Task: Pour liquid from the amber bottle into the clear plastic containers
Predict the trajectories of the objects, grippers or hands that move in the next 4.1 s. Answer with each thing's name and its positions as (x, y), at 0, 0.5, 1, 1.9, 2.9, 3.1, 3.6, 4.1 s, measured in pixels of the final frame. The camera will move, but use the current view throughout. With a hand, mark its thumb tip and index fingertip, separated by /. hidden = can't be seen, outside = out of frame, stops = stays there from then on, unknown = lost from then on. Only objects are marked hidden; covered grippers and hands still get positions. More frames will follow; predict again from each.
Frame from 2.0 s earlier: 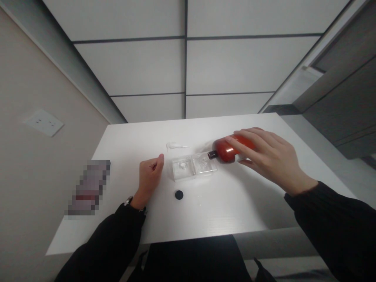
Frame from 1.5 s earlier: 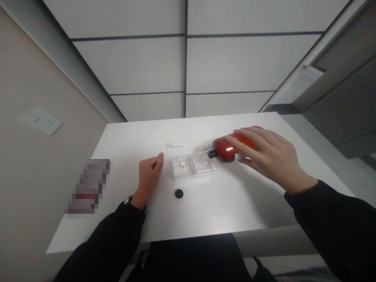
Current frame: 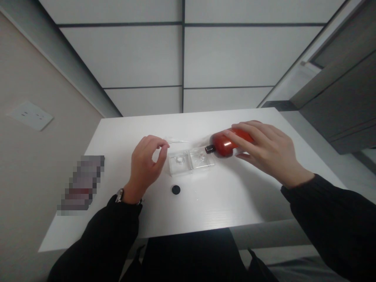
left hand: (164, 145)/(167, 150) (156, 143)/(145, 160) stops

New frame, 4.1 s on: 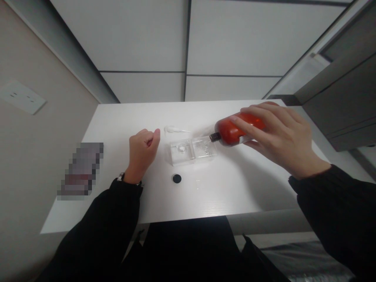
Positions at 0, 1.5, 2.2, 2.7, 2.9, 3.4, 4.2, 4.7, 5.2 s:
amber bottle: (243, 126) (240, 129) (240, 128) (240, 127) (240, 127) (239, 128) (237, 131) (245, 137) (241, 145)
left hand: (157, 131)/(145, 148) (157, 131)/(147, 148) (158, 131)/(146, 148) (158, 131)/(147, 148) (158, 131)/(147, 148) (158, 131)/(147, 148) (158, 131)/(146, 148) (168, 137)/(164, 143) (185, 165)/(183, 137)
right hand: (245, 134)/(228, 117) (239, 138)/(229, 119) (241, 136)/(226, 122) (242, 135)/(224, 121) (242, 134)/(222, 121) (241, 134)/(222, 122) (236, 140)/(227, 121) (236, 152)/(246, 119) (233, 161)/(243, 126)

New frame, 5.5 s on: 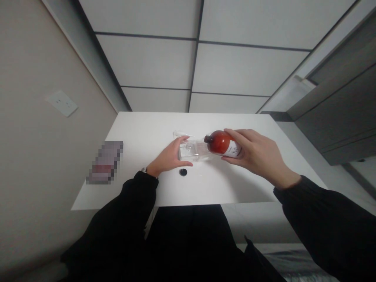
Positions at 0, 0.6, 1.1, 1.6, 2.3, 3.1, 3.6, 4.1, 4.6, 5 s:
amber bottle: (226, 144) (216, 142) (216, 138) (215, 135) (205, 129) (201, 125) (200, 124) stops
left hand: (193, 162)/(190, 138) (170, 132)/(173, 131) stops
right hand: (223, 155)/(225, 131) (215, 150)/(214, 130) (217, 145)/(212, 126) (216, 142)/(208, 126) (212, 135)/(200, 120) (205, 130)/(192, 122) (203, 128)/(191, 124) stops

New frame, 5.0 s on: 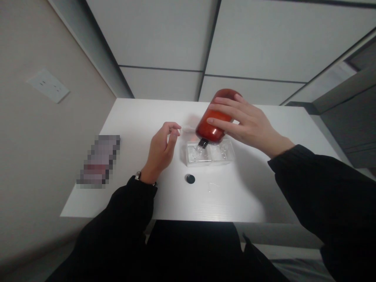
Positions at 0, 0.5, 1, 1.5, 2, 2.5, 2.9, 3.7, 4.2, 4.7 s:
amber bottle: (217, 117) (218, 116) (220, 116) (221, 115) (219, 118) (222, 123) (248, 130) (254, 133) (256, 130) (258, 128)
right hand: (222, 123)/(206, 122) (221, 123)/(207, 120) (222, 122)/(207, 118) (222, 123)/(207, 118) (220, 127)/(207, 120) (222, 131)/(215, 113) (244, 141)/(252, 112) (253, 142)/(249, 125) (257, 137)/(248, 124) (260, 133)/(247, 124)

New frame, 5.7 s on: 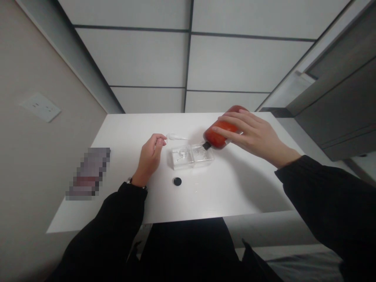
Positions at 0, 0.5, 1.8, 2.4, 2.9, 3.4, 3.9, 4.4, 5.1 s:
amber bottle: (224, 128) (226, 127) (221, 126) (220, 126) (219, 127) (224, 130) (209, 132) (199, 127) (195, 126)
right hand: (231, 133)/(213, 128) (232, 134)/(212, 128) (229, 130)/(207, 132) (230, 130)/(200, 136) (229, 133)/(197, 139) (230, 135)/(209, 130) (215, 138)/(204, 121) (204, 132)/(185, 127) (200, 129)/(179, 135)

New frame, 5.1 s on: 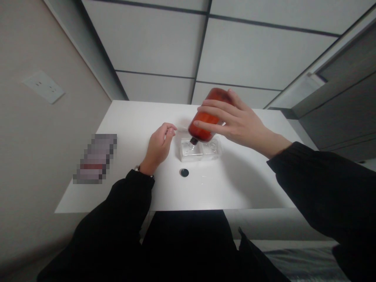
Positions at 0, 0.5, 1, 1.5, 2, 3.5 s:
amber bottle: (210, 116) (209, 116) (217, 123) (249, 173) (249, 171) (248, 170)
black bottle cap: (184, 172) (184, 172) (184, 172) (184, 172) (180, 176) (270, 162)
left hand: (171, 129)/(176, 132) (171, 129)/(176, 131) (171, 129)/(176, 131) (183, 181)/(183, 168) (182, 178)/(184, 173) (274, 167)/(274, 158)
right hand: (214, 120)/(193, 124) (216, 121)/(194, 127) (218, 133)/(216, 109) (236, 182)/(253, 161) (237, 180)/(255, 162) (235, 178)/(248, 157)

